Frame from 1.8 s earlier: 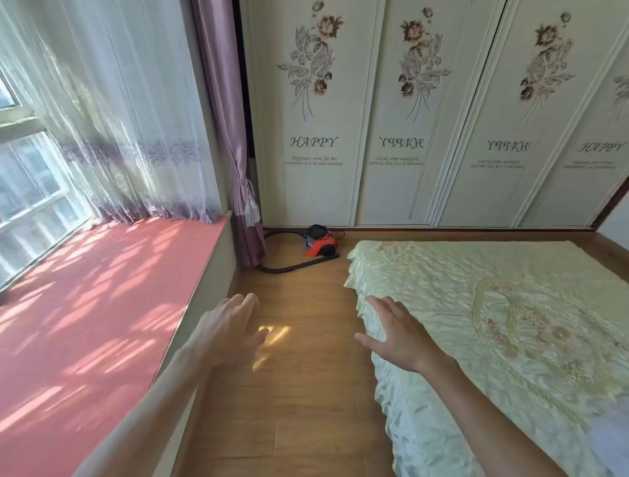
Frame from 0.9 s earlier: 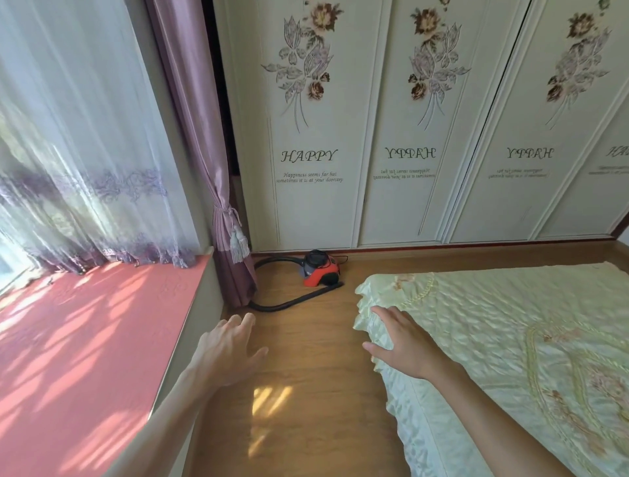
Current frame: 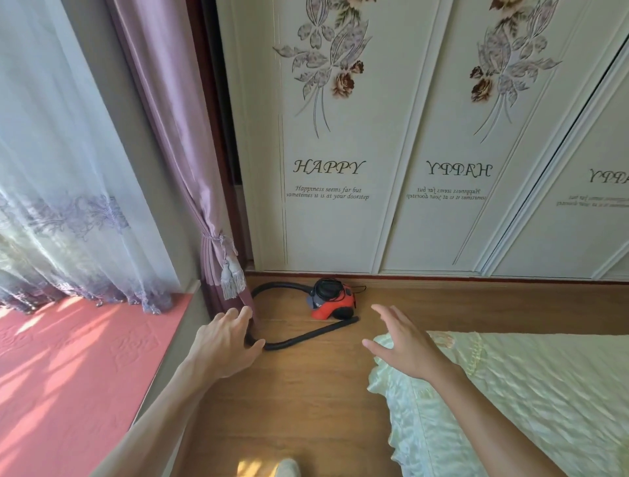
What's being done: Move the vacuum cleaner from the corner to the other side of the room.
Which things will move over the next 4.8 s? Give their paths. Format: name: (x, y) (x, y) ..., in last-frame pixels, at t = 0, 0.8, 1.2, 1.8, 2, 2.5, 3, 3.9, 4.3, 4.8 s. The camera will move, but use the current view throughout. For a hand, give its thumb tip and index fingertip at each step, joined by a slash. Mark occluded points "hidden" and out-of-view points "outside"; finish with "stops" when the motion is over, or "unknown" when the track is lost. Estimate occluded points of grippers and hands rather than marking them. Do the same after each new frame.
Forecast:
left hand: (266, 334)/(250, 314) (303, 227)/(294, 214) (332, 201)/(323, 192) (331, 185)/(322, 178) (327, 181)/(319, 175) (315, 179)/(304, 175) (316, 185)/(302, 184) (325, 237)/(315, 241) (331, 271)/(324, 278) (332, 300)/(327, 307)
right hand: (364, 335)/(372, 301) (361, 235)/(369, 218) (376, 205)/(381, 193) (367, 186)/(369, 178) (360, 181)/(362, 173) (342, 172)/(340, 165) (334, 173)/(325, 167) (335, 218)/(325, 216) (334, 249)/(326, 248) (330, 280)/(317, 274)

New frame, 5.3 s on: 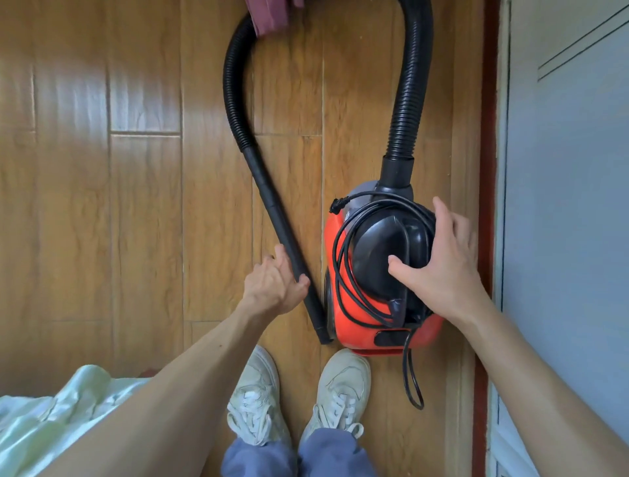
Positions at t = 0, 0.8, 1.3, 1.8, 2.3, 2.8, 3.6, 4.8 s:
red and black vacuum cleaner: (383, 270) (381, 269) (378, 274) (389, 293) outside hidden hidden hidden
black vacuum hose with wand: (284, 236) (271, 242) (207, 247) (101, 310) outside hidden hidden hidden
black power plug with cord: (338, 205) (346, 193) (347, 185) (323, 151) hidden hidden hidden hidden
left hand: (303, 270)/(279, 252) (282, 243)/(263, 238) (222, 228)/(199, 234) (123, 306)/(96, 316) outside unknown
right hand: (388, 257)/(435, 197) (399, 248)/(422, 231) (387, 232)/(396, 257) (409, 239)/(412, 297) unknown

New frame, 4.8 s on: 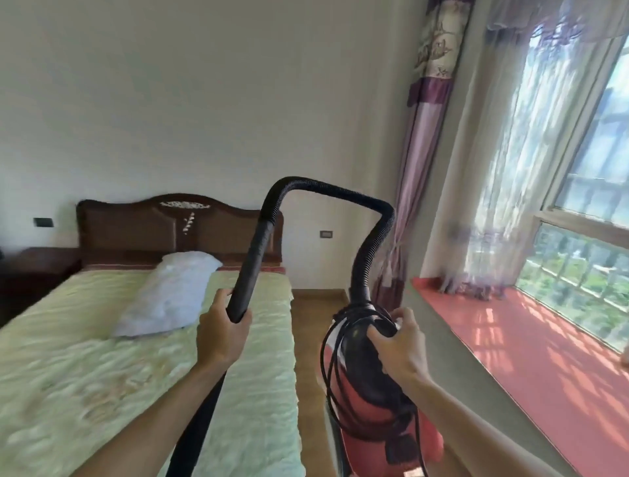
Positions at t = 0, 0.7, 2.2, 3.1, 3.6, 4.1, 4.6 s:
red and black vacuum cleaner: (375, 391) (132, 440) hidden hidden hidden hidden hidden
black vacuum hose with wand: (236, 310) outside hidden hidden hidden hidden hidden
left hand: (250, 310)/(237, 293) outside unknown
right hand: (369, 328)/(386, 322) (112, 355)/(134, 332) unknown

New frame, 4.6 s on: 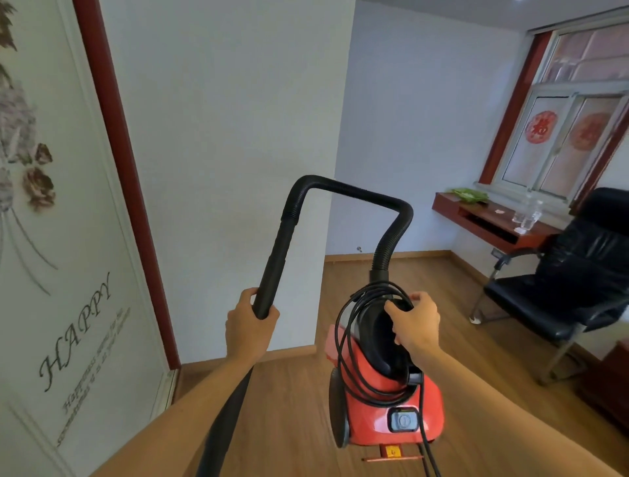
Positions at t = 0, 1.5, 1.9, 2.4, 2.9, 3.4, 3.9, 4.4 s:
red and black vacuum cleaner: (383, 372) (443, 268) (467, 254) (483, 248) (482, 239) (462, 237) (446, 245) (434, 270)
black vacuum hose with wand: (261, 307) (393, 220) (424, 211) (441, 210) (443, 212) (432, 216) (424, 223) (416, 251)
left hand: (275, 304)/(261, 290) (397, 229)/(392, 223) (428, 221)/(425, 215) (443, 218)/(439, 214) (443, 220)/(438, 217) (429, 224)/(424, 223) (420, 233)/(417, 231) (411, 259)/(405, 258)
right hand: (390, 304)/(406, 296) (455, 237)/(465, 237) (479, 227)/(487, 227) (493, 224)/(500, 224) (483, 221)/(489, 220) (463, 223)/(468, 222) (446, 233)/(450, 232) (433, 259)/(437, 258)

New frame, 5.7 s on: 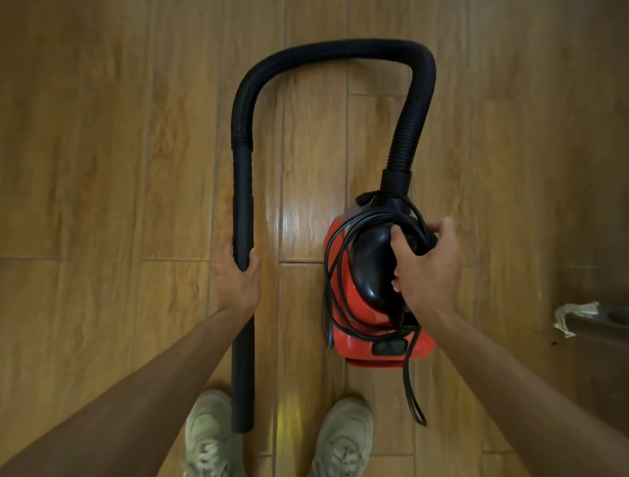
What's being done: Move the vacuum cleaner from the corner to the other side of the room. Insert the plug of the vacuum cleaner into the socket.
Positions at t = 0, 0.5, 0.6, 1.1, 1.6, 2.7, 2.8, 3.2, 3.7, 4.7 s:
black power plug with cord: (365, 199) (359, 196) (359, 196) (356, 198) (356, 198) (356, 198) (356, 198) (356, 198) (352, 201) (460, 100)
left hand: (254, 246)/(229, 234) (255, 263)/(237, 256) (253, 268)/(236, 263) (246, 277)/(223, 253) (183, 310)/(180, 257) (458, 246)/(433, 217) (451, 240)/(428, 220) (439, 228)/(412, 225) (428, 236)/(413, 231) (472, 268)/(465, 282)
right hand: (397, 223)/(418, 235) (394, 223)/(409, 225) (395, 223)/(409, 226) (392, 256)/(415, 231) (467, 347)/(496, 249) (491, 220)/(485, 174) (470, 207)/(462, 164) (389, 173)/(395, 173) (361, 191)/(357, 180) (461, 104)/(460, 126)

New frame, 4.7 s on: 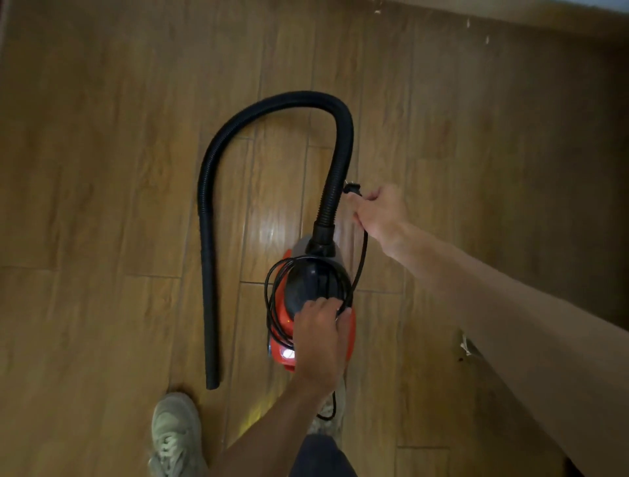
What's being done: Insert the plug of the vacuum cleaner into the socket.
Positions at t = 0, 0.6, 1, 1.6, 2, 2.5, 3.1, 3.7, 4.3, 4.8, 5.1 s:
black power plug with cord: (352, 189) (399, 245) (478, 362) hidden hidden hidden hidden hidden hidden hidden hidden
left hand: (345, 306)/(345, 315) (295, 368)/(301, 369) outside unknown
right hand: (350, 194)/(351, 207) (391, 239)/(390, 263) (478, 356)/(445, 382) unknown

